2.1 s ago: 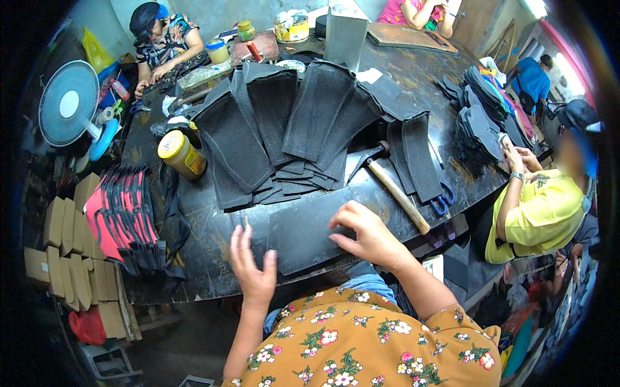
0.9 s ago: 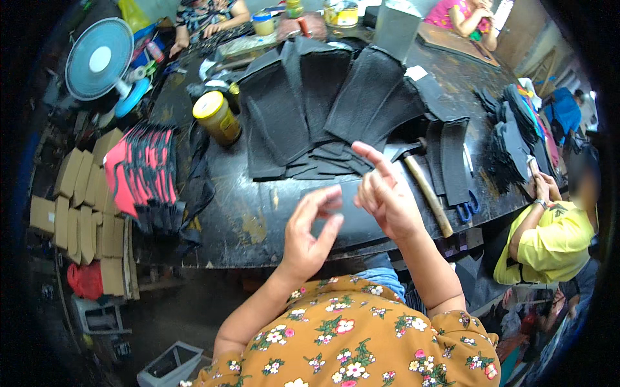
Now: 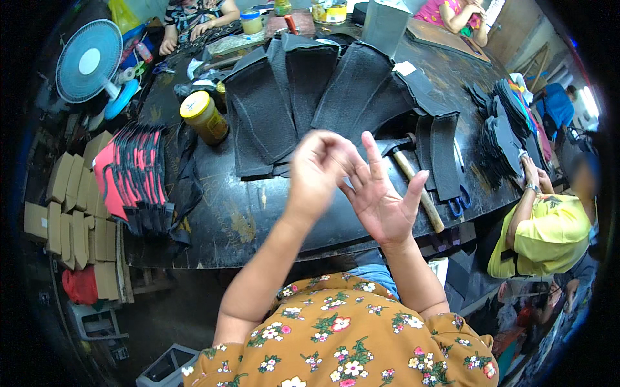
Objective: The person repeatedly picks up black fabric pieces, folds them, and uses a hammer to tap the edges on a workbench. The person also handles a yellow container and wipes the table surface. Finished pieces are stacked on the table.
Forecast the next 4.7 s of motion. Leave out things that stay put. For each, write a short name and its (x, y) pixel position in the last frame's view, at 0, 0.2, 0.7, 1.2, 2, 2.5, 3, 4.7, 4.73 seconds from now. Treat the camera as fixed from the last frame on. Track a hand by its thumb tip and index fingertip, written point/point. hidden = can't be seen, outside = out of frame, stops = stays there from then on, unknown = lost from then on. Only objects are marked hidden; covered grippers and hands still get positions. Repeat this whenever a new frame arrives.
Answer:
wooden-handled hammer: (413, 181) (413, 181) (413, 181) (413, 181) (413, 181) (413, 181) (413, 181) (356, 221) (354, 224)
black stitched fabric piece: (444, 155) (444, 155) (444, 155) (388, 172) (357, 204) (349, 216) (345, 203) (330, 207) (330, 207)
left hand: (349, 146)/(346, 142) (376, 181)/(370, 171) (374, 265)/(374, 264) (358, 200)/(343, 166) (357, 211)/(357, 194) (351, 229)/(350, 204) (339, 205)/(343, 192) (334, 230)/(316, 184) (334, 230)/(316, 184)
right hand: (436, 173)/(360, 138) (429, 186)/(362, 140) (441, 131)/(464, 128) (401, 176)/(401, 149) (368, 211)/(362, 179) (360, 225)/(355, 200) (356, 207)/(351, 190) (376, 240)/(371, 209) (374, 240)/(369, 209)

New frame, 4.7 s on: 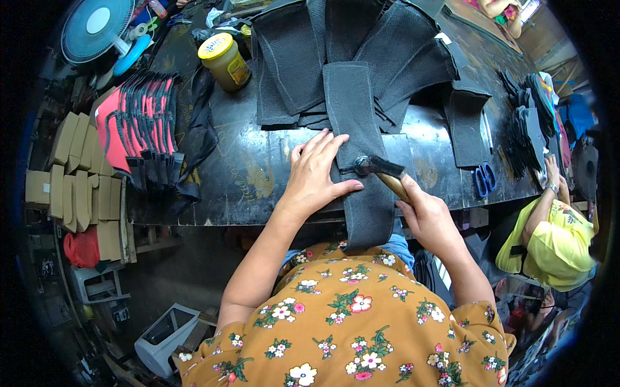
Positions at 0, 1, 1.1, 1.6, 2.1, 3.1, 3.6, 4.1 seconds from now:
wooden-handled hammer: (392, 182) (406, 171) (434, 160) (464, 158) stops
black stitched fabric piece: (359, 163) (355, 151) (326, 140) (226, 126) (231, 132) stops
black stitched fabric piece: (466, 124) (466, 124) (466, 124) (466, 124) (468, 135) (395, 172) (389, 168) (384, 159)
left hand: (359, 189)/(344, 137) (355, 175)/(338, 124) (322, 153)/(292, 113) (213, 126)/(190, 107) (257, 131)/(244, 112) (400, 189)/(399, 165) (386, 181)/(390, 163) (359, 164)/(374, 152)
right hand: (402, 205)/(401, 169) (418, 189)/(417, 158) (431, 179)/(431, 148) (466, 129)/(473, 124) (487, 116)/(488, 102) (405, 190)/(405, 164) (404, 184)/(398, 161) (406, 166)/(397, 151)

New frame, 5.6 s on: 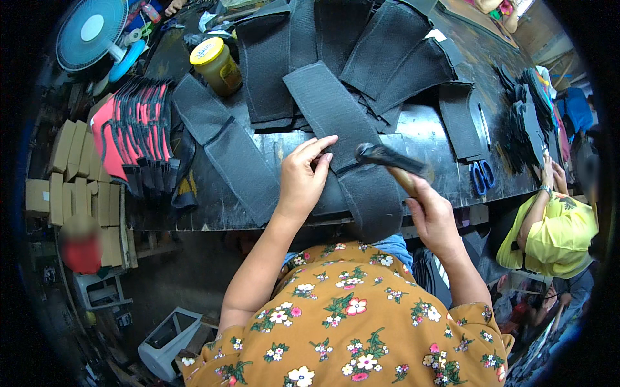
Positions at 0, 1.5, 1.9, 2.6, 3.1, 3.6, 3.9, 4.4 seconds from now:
wooden-handled hammer: (401, 176) (432, 153) (448, 171) stops
black stitched fabric piece: (353, 157) (225, 145) stops
black stitched fabric piece: (459, 121) (459, 121) (459, 121) (394, 186) (384, 167) (386, 177) (383, 184) (383, 172)
left hand: (329, 155)/(334, 138) (200, 129)/(188, 114) (202, 130)/(183, 113) (387, 175)/(387, 144) (376, 184)/(381, 161) (388, 193)/(387, 171) (383, 201)/(382, 177) (359, 171)/(368, 171)
right hand: (408, 198)/(409, 166) (434, 167)/(438, 144) (461, 119)/(473, 114) (411, 187)/(414, 147) (421, 172)/(405, 145) (395, 194)/(395, 163) (399, 197)/(394, 171) (411, 177)/(399, 157)

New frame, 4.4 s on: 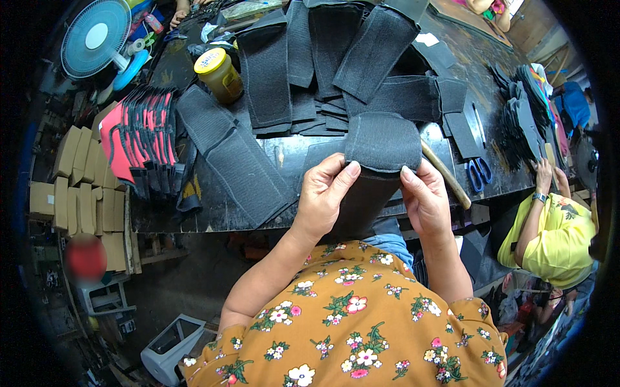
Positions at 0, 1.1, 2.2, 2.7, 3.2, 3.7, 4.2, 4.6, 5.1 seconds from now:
wooden-handled hammer: (440, 166) (438, 155) (367, 177) (427, 176) (434, 168) (418, 175) stops
black stitched fabric piece: (378, 171) (354, 170) (354, 169) (353, 171) (353, 174) (214, 139) (232, 146) (224, 151) (224, 151)
black stitched fabric piece: (395, 99) (395, 99) (395, 99) (395, 99) (395, 99) (395, 99) (395, 99) (407, 100) (366, 170)
left hand: (354, 169)/(363, 170) (349, 180)/(343, 143) (350, 190)/(333, 134) (330, 186)/(319, 135) (348, 186)/(333, 143) (201, 127)/(180, 108) (215, 132)/(214, 123) (234, 144)/(227, 130) (340, 155)/(339, 116)
right hand: (404, 174)/(392, 156) (442, 174)/(444, 158) (393, 202)/(382, 170) (409, 199)/(410, 167) (436, 187)/(441, 153) (285, 175)/(277, 135) (368, 142)/(366, 122) (447, 88)/(451, 86) (406, 133)/(407, 136)

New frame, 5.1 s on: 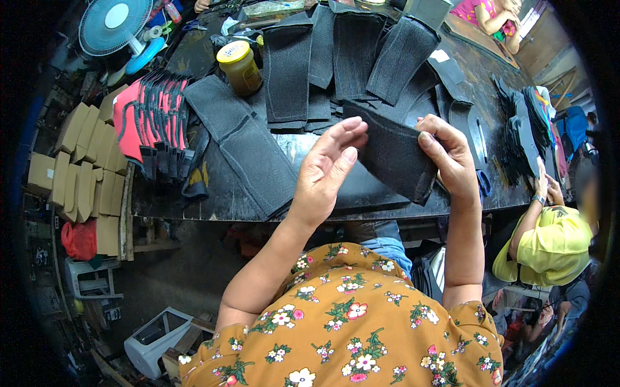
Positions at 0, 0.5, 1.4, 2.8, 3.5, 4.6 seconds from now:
wooden-handled hammer: (429, 174) (429, 174) (429, 174) (429, 174) (429, 174) (398, 179)
black stitched fabric piece: (392, 155) (354, 161) (364, 170) (368, 178) (365, 172) (358, 169)
left hand: (357, 151)/(357, 116) (356, 142)/(352, 127) (363, 184)/(363, 164) (364, 185)/(366, 171) (363, 172)/(349, 141) (355, 195)/(347, 141)
right hand: (417, 137)/(418, 141) (417, 159)/(414, 148) (374, 183)/(369, 157) (386, 183)/(378, 168) (387, 172)/(385, 181) (399, 196)/(400, 169)

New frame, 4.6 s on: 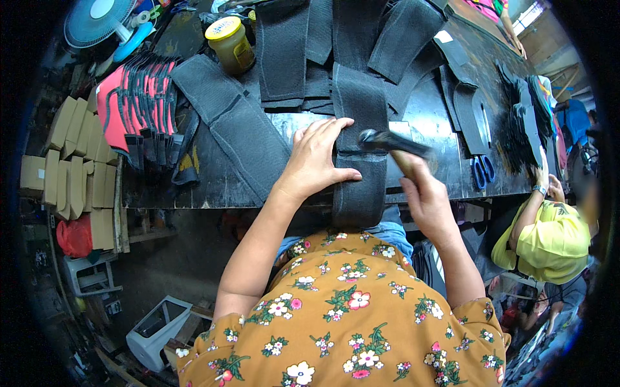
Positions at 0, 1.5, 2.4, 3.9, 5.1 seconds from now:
wooden-handled hammer: (405, 163) (441, 149) hidden (457, 159) (461, 140)
black stitched fabric piece: (359, 150) (234, 123) (233, 116) stops
black stitched fabric piece: (468, 114) (468, 114) (425, 146) (393, 162) (372, 150)
left hand: (356, 178)/(348, 121) (213, 111)/(207, 95) (393, 138)/(392, 126) (380, 158)/(389, 151) (364, 166)/(356, 117)
right hand: (403, 180)/(405, 152) (437, 156)/(441, 139) (433, 179)/(427, 150) (414, 169)/(403, 151) (453, 169)/(456, 161)

